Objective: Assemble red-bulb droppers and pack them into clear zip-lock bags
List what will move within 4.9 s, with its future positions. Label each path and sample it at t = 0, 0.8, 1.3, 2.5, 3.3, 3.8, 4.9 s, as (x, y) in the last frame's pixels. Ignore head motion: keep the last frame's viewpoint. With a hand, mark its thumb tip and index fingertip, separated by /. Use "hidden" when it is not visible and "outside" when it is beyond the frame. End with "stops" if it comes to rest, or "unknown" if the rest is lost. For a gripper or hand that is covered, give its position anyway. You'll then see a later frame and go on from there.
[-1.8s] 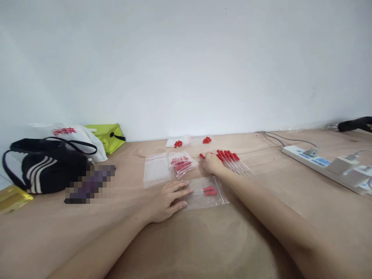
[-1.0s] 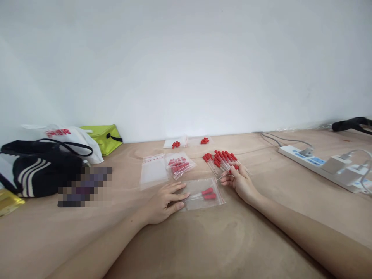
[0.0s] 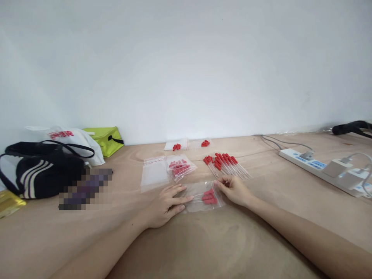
red-bulb dropper: hidden (217, 156) (238, 174) (202, 191) hidden hidden hidden
red-bulb dropper: hidden hidden (204, 170) (204, 170) (202, 169) (226, 167) (229, 174)
left hand: (183, 206)/(193, 198) (183, 207)/(192, 197) (183, 206)/(191, 193) (184, 206)/(189, 188) (183, 206)/(191, 194) (182, 206)/(190, 194) (183, 206)/(188, 186)
right hand: (215, 183)/(217, 189) (213, 164)/(213, 156) (240, 166)/(240, 171) (211, 187)/(207, 189) (201, 170)/(200, 169) (223, 168)/(224, 151) (230, 170)/(231, 174)

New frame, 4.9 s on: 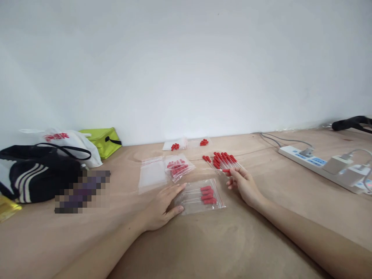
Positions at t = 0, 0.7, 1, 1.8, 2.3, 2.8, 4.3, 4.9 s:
clear zip-lock bag: (201, 197) (200, 196) (200, 195) (199, 193) (197, 195) (200, 197) (193, 166) (193, 166)
red-bulb dropper: (228, 174) (226, 176) (207, 183) (199, 188) hidden hidden hidden hidden
left hand: (181, 207)/(186, 186) (181, 207)/(185, 187) (181, 207)/(186, 186) (180, 206)/(190, 195) (180, 206)/(191, 196) (182, 209)/(191, 191) (183, 211)/(193, 206) (184, 211)/(195, 205)
right hand: (229, 169)/(230, 173) (235, 167)/(237, 168) (217, 177)/(221, 177) (210, 186)/(212, 184) (210, 204)/(208, 190) (207, 186)/(213, 189) (217, 185)/(219, 188) (212, 165)/(211, 164)

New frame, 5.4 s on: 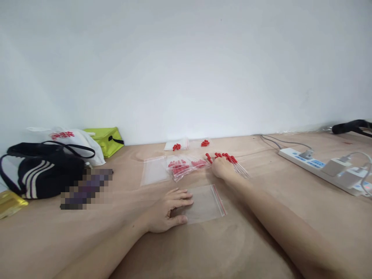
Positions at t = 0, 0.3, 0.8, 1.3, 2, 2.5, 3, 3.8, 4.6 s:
clear zip-lock bag: (201, 205) (201, 204) (201, 203) (201, 203) (200, 201) (202, 204) (198, 201) (203, 198) (204, 197)
red-bulb dropper: (212, 163) (230, 170) (233, 179) (227, 182) (212, 196) (202, 201) (204, 194) stops
red-bulb dropper: hidden (214, 166) (214, 166) (214, 166) (214, 166) (214, 166) (214, 166) (238, 175) (226, 179)
right hand: (212, 164)/(213, 164) (228, 173)/(227, 170) (232, 169)/(232, 173) (226, 177)/(230, 177) (218, 198)/(217, 194) (213, 201)/(210, 205) (217, 167)/(214, 163) (231, 175)/(243, 160) (228, 175)/(232, 175)

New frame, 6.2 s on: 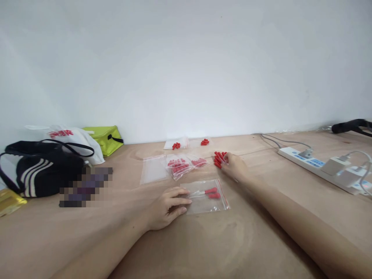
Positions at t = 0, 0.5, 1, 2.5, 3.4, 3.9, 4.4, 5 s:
red-bulb dropper: (230, 163) (232, 155) (230, 174) (203, 191) hidden hidden hidden hidden
red-bulb dropper: hidden hidden hidden hidden (228, 166) (231, 175) (230, 176) (213, 187)
left hand: (184, 208)/(193, 204) (185, 210)/(193, 200) (184, 210)/(192, 197) (184, 210)/(190, 191) (185, 210)/(194, 198) stops
right hand: (221, 163)/(225, 161) (227, 161)/(228, 153) (226, 172)/(228, 172) (213, 186)/(211, 190) (225, 170)/(223, 153) (229, 170)/(236, 165) (229, 171)/(235, 169) (217, 186)/(219, 183)

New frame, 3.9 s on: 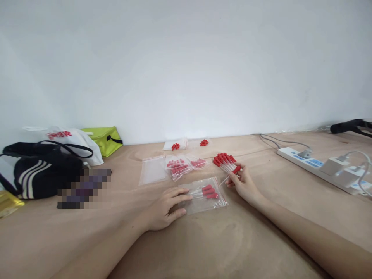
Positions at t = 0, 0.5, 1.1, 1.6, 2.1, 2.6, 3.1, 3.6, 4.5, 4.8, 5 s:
red-bulb dropper: (230, 176) (229, 176) (212, 188) (201, 193) hidden hidden hidden hidden hidden hidden hidden
red-bulb dropper: hidden hidden hidden hidden (229, 163) (225, 160) (228, 175) (227, 177) (208, 196) hidden hidden
right hand: (228, 170)/(235, 165) (228, 172)/(235, 169) (216, 187)/(218, 183) (212, 191)/(212, 195) (222, 165)/(224, 165) (221, 162)/(224, 166) (224, 174)/(231, 165) (225, 173)/(232, 167) (215, 195)/(220, 193) (216, 188)/(214, 195) (223, 176)/(221, 176)

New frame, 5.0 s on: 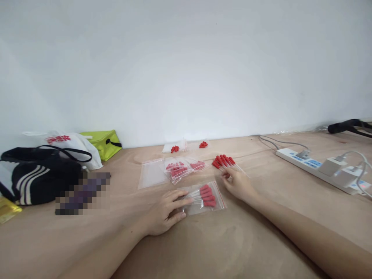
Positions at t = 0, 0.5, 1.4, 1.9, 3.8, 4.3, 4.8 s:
clear zip-lock bag: (202, 198) (202, 199) hidden hidden (201, 197) (206, 195) (200, 153)
red-bulb dropper: hidden (224, 162) (227, 180) (228, 183) (226, 183) hidden hidden
right hand: (223, 178)/(221, 178) (224, 161)/(226, 165) (224, 175)/(229, 177) (227, 176)/(227, 181) (213, 189)/(223, 189) (217, 178)/(221, 184) (214, 143)/(211, 145)

